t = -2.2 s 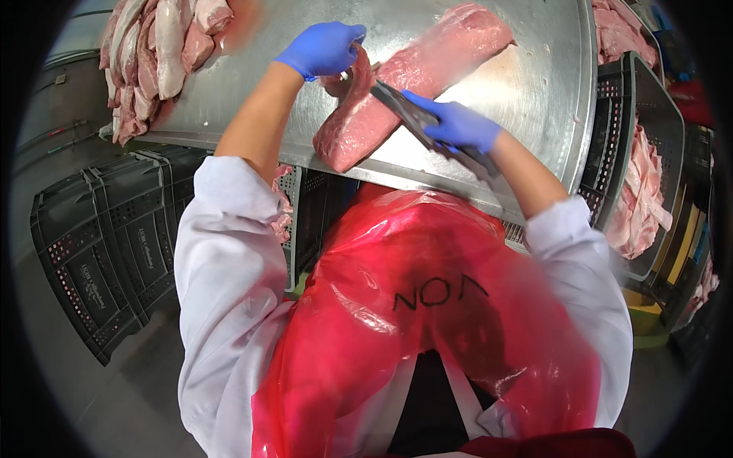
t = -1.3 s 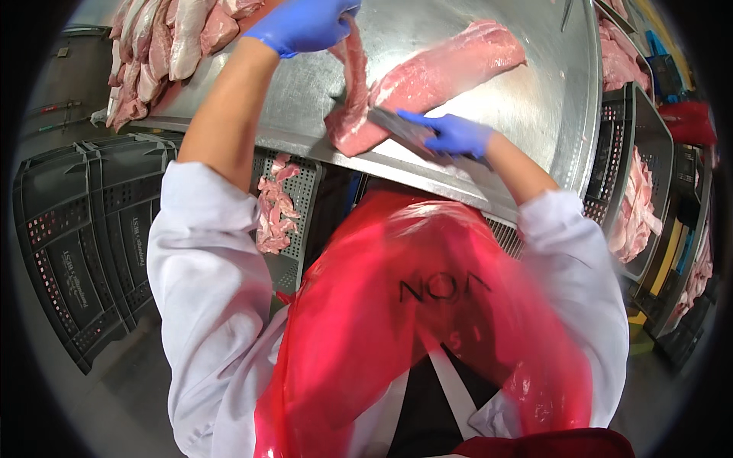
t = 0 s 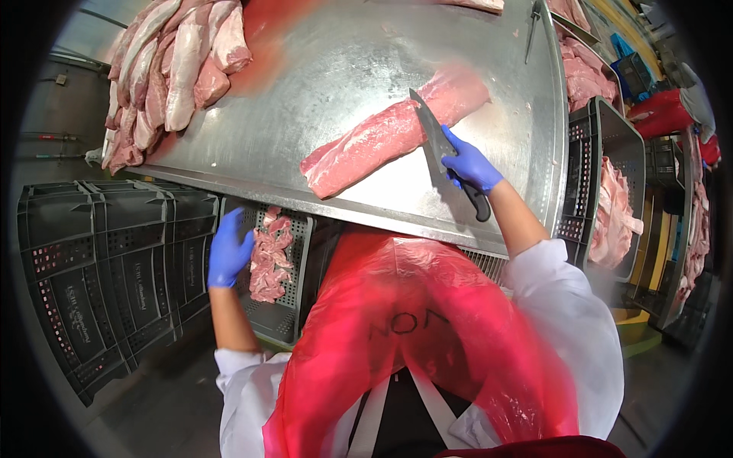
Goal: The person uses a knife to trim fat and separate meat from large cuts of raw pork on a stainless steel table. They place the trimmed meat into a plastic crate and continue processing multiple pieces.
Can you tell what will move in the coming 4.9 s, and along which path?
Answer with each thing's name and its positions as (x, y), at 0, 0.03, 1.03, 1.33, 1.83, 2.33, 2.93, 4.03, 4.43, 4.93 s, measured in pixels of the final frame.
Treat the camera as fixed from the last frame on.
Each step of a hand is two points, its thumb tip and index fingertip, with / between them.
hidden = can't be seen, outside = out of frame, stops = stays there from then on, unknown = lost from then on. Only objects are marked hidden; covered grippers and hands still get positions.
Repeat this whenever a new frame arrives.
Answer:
black-handled knife: (444, 149) (447, 146) (423, 117) (402, 115) (409, 166) (380, 169) (483, 160) (560, 239) (563, 238) (566, 184)
long pork loin: (394, 131) (394, 131) (394, 131) (394, 131) (394, 131) (394, 131) (394, 131) (460, 134) (467, 133) (481, 129)
small pork trimming strip: hidden hidden (407, 96) (391, 86) (363, 91) (337, 116) hidden hidden hidden hidden
left hand: (252, 227)/(241, 205) (264, 217)/(253, 193) (406, 97)/(406, 99) (390, 86)/(391, 90) (364, 81)/(368, 84) (330, 107)/(334, 108) (305, 210)/(301, 184) (502, 171)/(503, 166) (548, 171)/(547, 166) (558, 175)/(555, 173)
right hand: (447, 149)/(445, 116) (448, 153)/(447, 119) (426, 124)/(423, 95) (407, 123)/(399, 95) (416, 172)/(394, 141) (390, 178)/(366, 150) (490, 184)/(489, 146) (557, 234)/(569, 214) (558, 245)/(574, 228) (561, 197)/(572, 178)

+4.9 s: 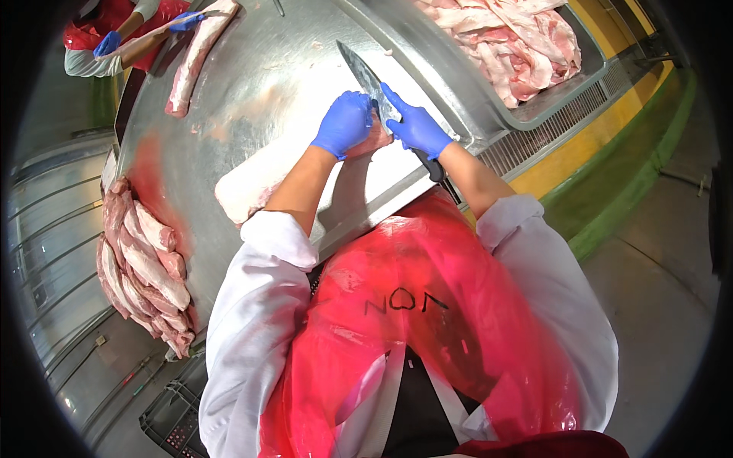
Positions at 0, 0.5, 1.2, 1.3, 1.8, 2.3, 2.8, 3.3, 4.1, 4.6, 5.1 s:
black-handled knife: (386, 106) (384, 125) (354, 114) (376, 147) (352, 142) (343, 151) (370, 169) (313, 139) (306, 178) (277, 187) (265, 224)
long pork fat strip: hidden hidden (339, 90) (332, 101) (323, 105) (298, 111) (247, 189) (291, 131) (250, 166) (226, 198) (179, 249)
left hand: (368, 112)/(365, 112) (354, 101)/(353, 100) (336, 81)/(335, 80) (328, 84)/(327, 83) (325, 79)/(325, 78) (294, 74)/(293, 74) (236, 185)/(229, 181) (278, 132)/(279, 125) (229, 138)/(230, 132) (209, 150)/(209, 144) (144, 213)/(143, 213)
right hand: (393, 127)/(387, 90) (390, 137)/(378, 102) (362, 131)/(352, 95) (385, 166)/(370, 127) (355, 154)/(342, 119) (350, 162)/(333, 130) (387, 187)/(368, 152) (326, 154)/(307, 123) (321, 179)/(291, 160) (278, 189)/(258, 164) (277, 231)/(254, 211)

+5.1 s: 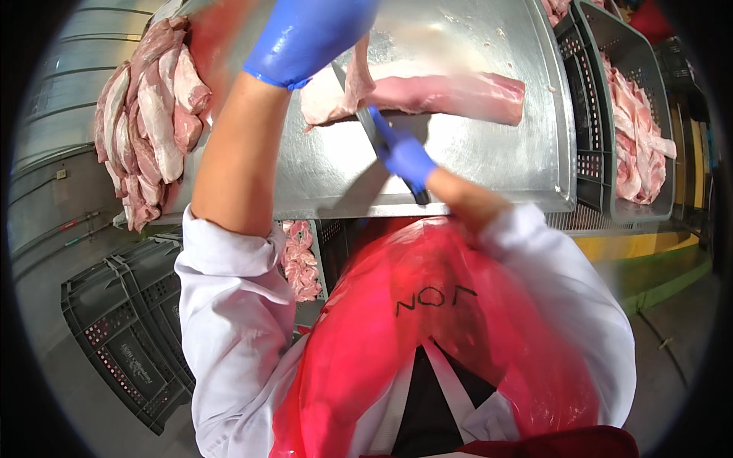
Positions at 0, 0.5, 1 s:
black-handled knife: (373, 131) (313, 120) (266, 129)
long pork fat strip: (359, 69) (217, 118) (114, 206)
left hand: outside (177, 3)/outside (77, 313)/(78, 301)
right hand: (381, 146)/(372, 109) (315, 131)/(319, 95) (267, 137)/(263, 104)

